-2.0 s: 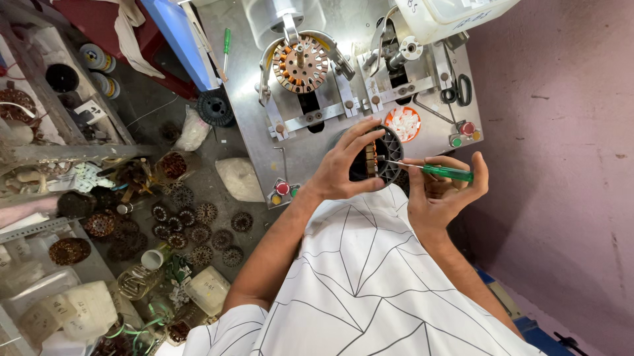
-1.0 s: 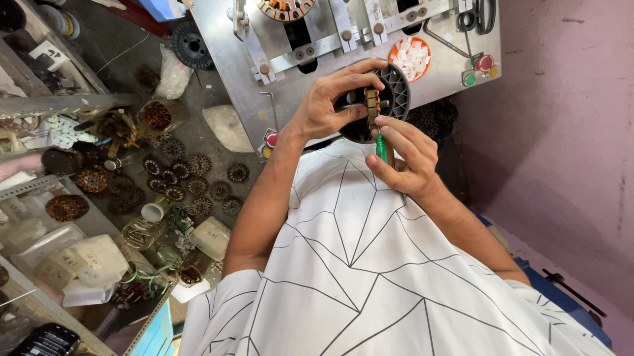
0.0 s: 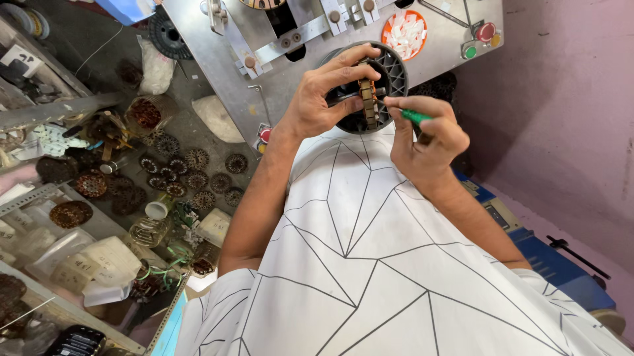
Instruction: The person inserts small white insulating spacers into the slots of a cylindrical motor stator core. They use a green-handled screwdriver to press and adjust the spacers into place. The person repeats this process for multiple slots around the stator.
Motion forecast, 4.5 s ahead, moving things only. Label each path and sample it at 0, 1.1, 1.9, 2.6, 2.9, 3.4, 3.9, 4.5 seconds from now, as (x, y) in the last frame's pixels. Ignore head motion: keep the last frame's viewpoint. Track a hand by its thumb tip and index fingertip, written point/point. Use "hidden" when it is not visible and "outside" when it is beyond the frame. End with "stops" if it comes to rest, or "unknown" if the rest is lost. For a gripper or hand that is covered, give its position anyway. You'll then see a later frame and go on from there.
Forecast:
green-handled screwdriver: (406, 114) (394, 97) (434, 39) (438, 38) (440, 37) (443, 36) (458, 104) (433, 120)
copper-wound stator core with shaft: (369, 101) (371, 103) (374, 92) (376, 91) (384, 88) (370, 95) stops
small white insulating spacer: hidden hidden hidden hidden hidden (414, 41) (408, 93) (391, 109)
left hand: (365, 106)/(376, 75) (367, 98)/(376, 77) (356, 97)/(364, 72) (353, 85)/(357, 71) (364, 77)/(362, 62) (388, 67)/(384, 56) (401, 101)/(399, 91) (380, 111)/(383, 105)
right hand: (390, 108)/(423, 121) (386, 95)/(405, 90) (424, 46)/(426, 31) (423, 32)/(422, 21) (423, 25)/(421, 19) (420, 45)/(423, 37) (412, 95)/(417, 81) (400, 103)/(401, 98)

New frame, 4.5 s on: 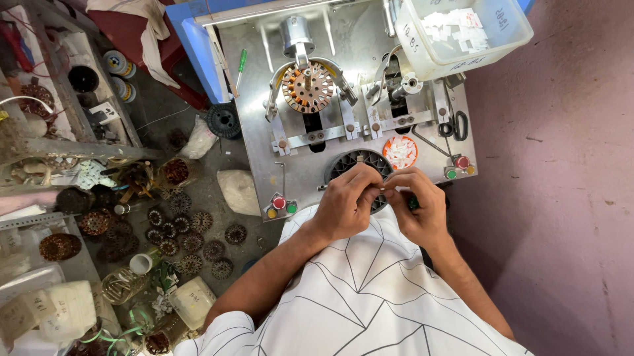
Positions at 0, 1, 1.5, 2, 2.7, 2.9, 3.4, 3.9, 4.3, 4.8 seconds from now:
green-handled screwdriver: (412, 203) (416, 203) (413, 201) (407, 206) (402, 208) (401, 204) (410, 186) (401, 195) (413, 185) (411, 179)
copper-wound stator core with shaft: (369, 173) (369, 173) (369, 173) (365, 181) (366, 180) (364, 179) (361, 179) (360, 180) (359, 181) (358, 185)
left hand: (375, 189)/(378, 184) (375, 191)/(374, 180) (371, 188)/(371, 176) (366, 190)/(380, 172) (367, 189)/(373, 176) (367, 184)/(375, 172) (365, 184)/(373, 174) (367, 186)/(372, 175) (367, 194)/(376, 167) (366, 198)/(379, 171)

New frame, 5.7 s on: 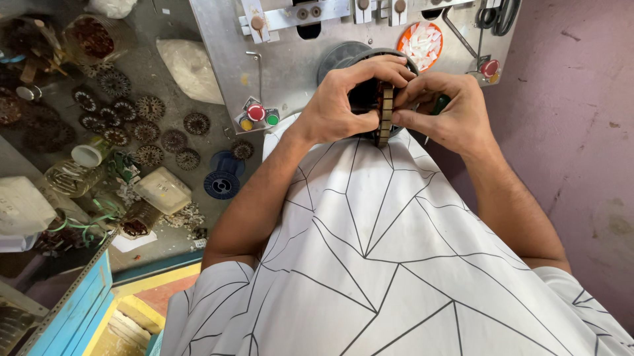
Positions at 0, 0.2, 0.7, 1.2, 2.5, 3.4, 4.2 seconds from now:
green-handled screwdriver: (438, 108) (433, 110) (437, 122) (467, 128) (460, 128) (460, 95) (501, 58)
copper-wound stator core with shaft: (385, 109) (385, 107) (384, 102) (392, 97) (390, 104) stops
left hand: (378, 115)/(400, 88) (376, 111)/(395, 82) (393, 138)/(411, 51) (376, 115)/(405, 61) (378, 105)/(404, 85) (389, 103)/(400, 83) (377, 99)/(403, 74)
right hand: (396, 116)/(401, 102) (399, 111)/(402, 100) (437, 109)/(449, 91) (439, 119)/(514, 112) (433, 117)/(481, 131) (427, 94)/(486, 79) (501, 38)/(500, 30)

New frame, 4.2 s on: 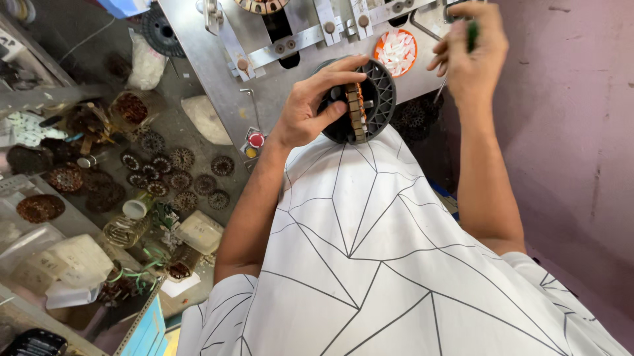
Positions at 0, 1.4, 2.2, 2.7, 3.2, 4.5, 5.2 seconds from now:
green-handled screwdriver: (466, 44) (430, 111) (408, 127) (418, 133) (411, 137) (397, 123) (400, 122)
copper-wound stator core with shaft: (357, 109) (355, 92) (355, 92) (355, 92) (355, 92) (358, 109) (354, 113)
small white insulating spacer: hidden (393, 88) (373, 118) (368, 123) (369, 114) (366, 106) (365, 108)
left hand: (346, 105)/(361, 77) (386, 101)/(381, 81) (364, 119)/(366, 112) (363, 130)/(361, 117) (360, 120)/(357, 102) (354, 109)/(365, 88) (353, 110)/(360, 93)
right hand: (461, 26)/(457, 20) (408, 84)/(411, 82) (378, 116)/(381, 110) (375, 122)/(378, 113) (376, 120)/(381, 109) (373, 111)/(374, 105) (373, 112)/(374, 106)

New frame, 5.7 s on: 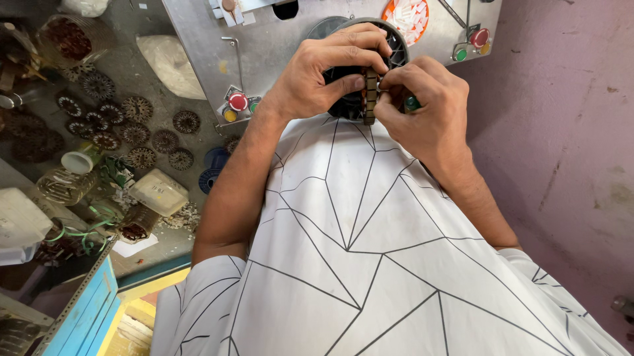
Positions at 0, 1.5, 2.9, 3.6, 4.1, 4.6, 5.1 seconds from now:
green-handled screwdriver: (411, 103) (426, 80) (456, 65) (424, 119) (407, 111) (427, 103) (418, 86)
left hand: (370, 86)/(380, 66) (359, 105)/(385, 68) (375, 138)/(385, 39) (371, 96)/(390, 51) (371, 88)/(383, 64) (366, 89)/(382, 64) (365, 93)/(382, 69)
right hand: (388, 90)/(389, 83) (380, 93)/(390, 81) (447, 63)/(476, 22) (402, 104)/(466, 118) (390, 98)/(413, 121) (405, 98)/(456, 103) (400, 85)/(443, 90)

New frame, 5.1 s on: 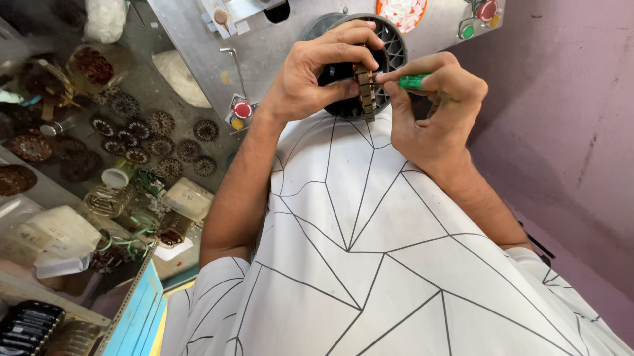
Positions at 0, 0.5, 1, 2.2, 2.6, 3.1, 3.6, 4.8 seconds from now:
green-handled screwdriver: (408, 82) (446, 56) (409, 71) (420, 5) (418, 5) (424, 11) (463, 33) (435, 95)
small white insulating spacer: hidden hidden hidden hidden hidden hidden (418, 24) (398, 99)
left hand: (359, 93)/(372, 67) (362, 83)/(373, 60) (362, 85)/(370, 64) outside outside outside (389, 45)/(385, 11) (391, 101)/(391, 89)
right hand: (391, 82)/(432, 85) (411, 53)/(477, 45) (389, 69)/(423, 53) (402, 13)/outside (403, 12)/(412, 1) (410, 12)/(419, 5) (422, 24)/(435, 13) (407, 90)/(411, 84)

